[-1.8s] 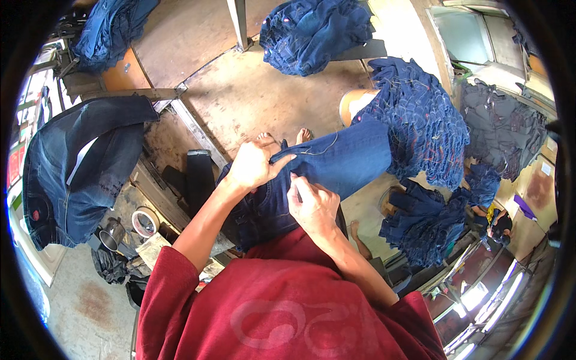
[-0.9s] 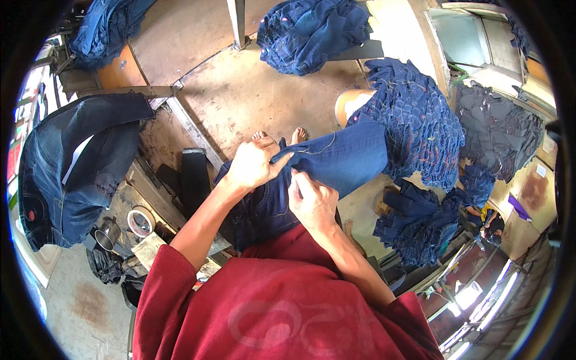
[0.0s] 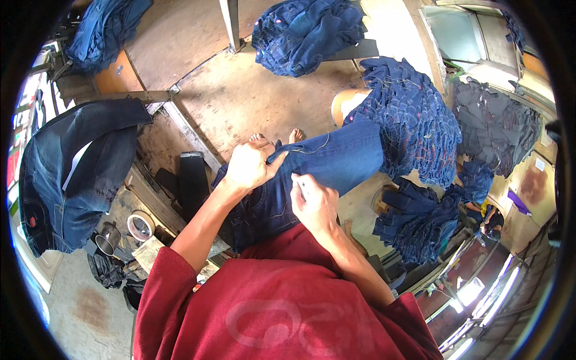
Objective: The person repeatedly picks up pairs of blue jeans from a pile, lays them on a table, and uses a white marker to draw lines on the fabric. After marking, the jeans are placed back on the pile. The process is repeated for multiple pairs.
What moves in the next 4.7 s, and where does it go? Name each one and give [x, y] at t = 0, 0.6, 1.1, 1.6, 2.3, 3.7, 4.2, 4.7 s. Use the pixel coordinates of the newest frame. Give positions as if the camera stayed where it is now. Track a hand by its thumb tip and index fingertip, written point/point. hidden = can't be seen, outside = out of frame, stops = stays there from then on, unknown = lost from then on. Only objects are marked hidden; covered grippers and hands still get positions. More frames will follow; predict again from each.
blue jeans: [304, 171] [305, 171] [305, 170] [306, 171] [302, 183] [335, 147] [390, 152] [327, 172]
white marker: [295, 179] [295, 180] [298, 179] [299, 183] [393, 168] [329, 190] [483, 165] [397, 165]
left hand: [282, 154]/[272, 152] [283, 153]/[271, 153] [283, 153]/[273, 151] [282, 153]/[272, 150] [276, 164]/[262, 149] [378, 165]/[380, 149] [362, 167]/[357, 141] [338, 154]/[312, 127]
right hand: [296, 183]/[295, 178] [297, 188]/[296, 185] [298, 186]/[298, 184] [299, 186]/[299, 183] [383, 167]/[377, 166] [335, 181]/[345, 182] [463, 147]/[469, 169] [397, 170]/[400, 166]

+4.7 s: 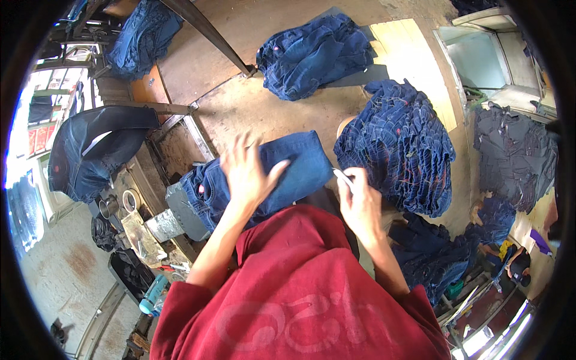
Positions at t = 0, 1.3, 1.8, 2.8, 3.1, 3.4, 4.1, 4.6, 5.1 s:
blue jeans: [270, 180] [274, 176] [274, 178] [276, 177] [274, 179] [276, 179] [271, 161] [270, 160] [258, 176]
white marker: [342, 177] [297, 162] [302, 171] [304, 169] [303, 168] [303, 162] [304, 166] [303, 168] [316, 170]
left hand: [284, 164]/[256, 137] [321, 119]/[304, 126] [319, 117]/[305, 126] [319, 117]/[306, 125] [319, 117]/[307, 125] [319, 118]/[306, 125] [281, 174]/[276, 168] [278, 176]/[273, 170] [297, 181]/[294, 170]
right hand: [342, 183]/[346, 178] [298, 168]/[296, 159] [301, 177]/[300, 168] [304, 172]/[302, 165] [304, 171]/[302, 165] [303, 167]/[301, 161] [302, 165]/[307, 163] [295, 171]/[299, 169] [304, 171]/[307, 171]

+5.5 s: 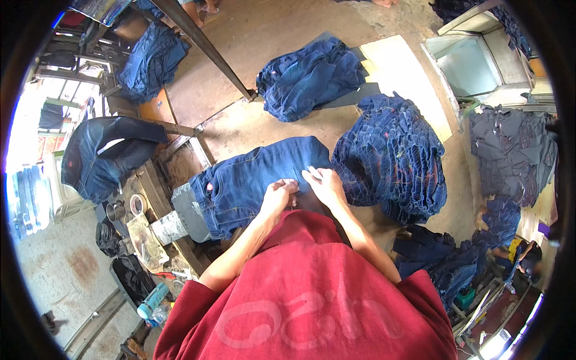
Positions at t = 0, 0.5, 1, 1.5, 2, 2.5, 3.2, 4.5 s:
white marker: [311, 173] [316, 171] [314, 173] [314, 175] [306, 177] [333, 163] [315, 198] [302, 213]
left hand: [293, 181]/[297, 184] [293, 178]/[294, 182] [292, 178]/[294, 181] [294, 177]/[296, 184] [289, 195]/[289, 168] [252, 188]/[241, 173] [242, 192]/[252, 188] [240, 206]/[257, 200]
right hand: [304, 174]/[315, 183] [307, 173]/[313, 179] [306, 176]/[312, 180] [306, 177]/[312, 182] [307, 173]/[314, 175] [329, 160]/[337, 165] [313, 197]/[320, 201] [299, 210]/[307, 214]

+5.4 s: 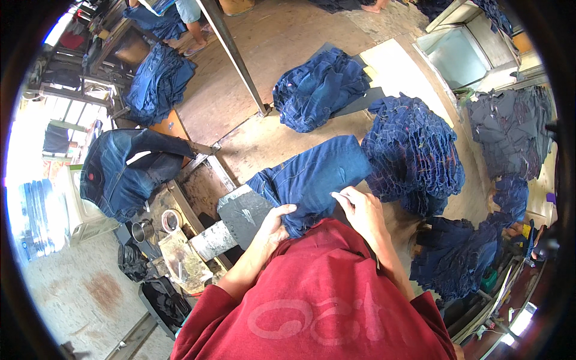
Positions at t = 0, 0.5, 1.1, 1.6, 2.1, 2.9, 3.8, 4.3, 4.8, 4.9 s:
blue jeans: [304, 180] [302, 176] [304, 176] [305, 180] [304, 180] [306, 180] [342, 143] [311, 177] [303, 180] [308, 179]
white marker: [338, 197] [300, 194] [309, 191] [316, 194] [325, 191] [341, 160] [371, 167] [327, 215] [353, 166] [367, 169]
left hand: [293, 208]/[305, 201] [294, 200]/[291, 187] [297, 203]/[296, 190] [298, 209]/[300, 197] [297, 209]/[300, 198] [289, 205]/[291, 197] [308, 143]/[317, 140] [299, 220]/[294, 207] [258, 184]/[233, 176] [301, 155]/[271, 142]
right hand: [337, 196]/[341, 197] [304, 190]/[311, 193] [309, 186]/[320, 191] [314, 193]/[324, 197] [319, 193]/[328, 197] [341, 164]/[349, 167] [361, 173]/[370, 163] [322, 220]/[318, 219] [349, 165]/[349, 168] [360, 170]/[366, 169]

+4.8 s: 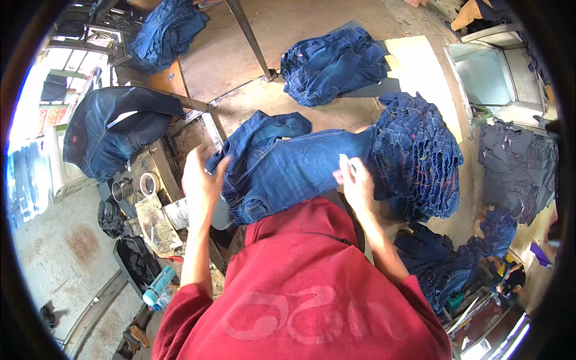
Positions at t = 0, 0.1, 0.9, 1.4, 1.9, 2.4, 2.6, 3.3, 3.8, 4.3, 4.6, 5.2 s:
white marker: [344, 163] [358, 170] [298, 158] [306, 168] [310, 182] [309, 177] [310, 172] [312, 178] [315, 167] [314, 168] [322, 160] [325, 166]
left hand: [238, 163]/[213, 149] [289, 141]/[259, 121] [317, 118]/[301, 127] [315, 116]/[303, 126] [314, 116]/[303, 126] [315, 115]/[303, 126] [314, 116]/[303, 126] [314, 115]/[303, 126] [314, 116]/[301, 123] [292, 182]/[286, 178] [291, 180]/[285, 175] [297, 182]/[289, 174]
right hand: [339, 161]/[339, 164] [351, 169]/[357, 170] [299, 165]/[298, 160] [308, 173]/[306, 166] [311, 182]/[309, 179] [309, 180]/[308, 176] [311, 177]/[310, 176] [312, 178]/[312, 177] [315, 173]/[317, 164] [314, 167]/[320, 164] [319, 161]/[325, 160] [312, 169]/[313, 173]

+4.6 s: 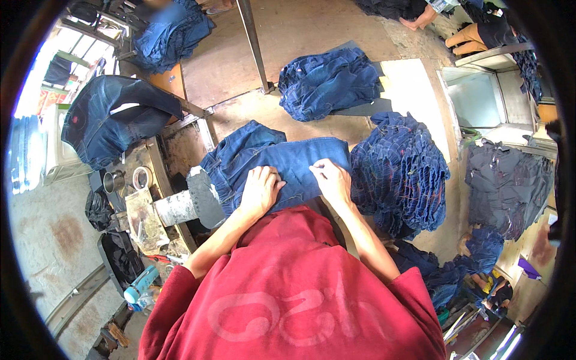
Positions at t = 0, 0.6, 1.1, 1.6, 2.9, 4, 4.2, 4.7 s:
blue jeans: [277, 164] [275, 161] [275, 165] [274, 164] [275, 162] [303, 159] [342, 154] [366, 84]
white marker: [314, 168] [317, 174] [314, 178] [317, 180] [312, 184] [376, 157] [387, 169] [452, 191]
left hand: [283, 186]/[278, 181] [289, 187]/[282, 179] [296, 187]/[298, 191] [297, 187]/[298, 193] [291, 203]/[291, 173] [273, 183]/[263, 183] [341, 143]/[336, 134] [353, 64]/[356, 57]
right hand: [311, 169]/[317, 169] [304, 176]/[304, 181] [306, 176]/[316, 184] [309, 178]/[316, 183] [314, 183]/[320, 184] [368, 148]/[366, 161] [380, 161]/[377, 171] [441, 189]/[447, 191]

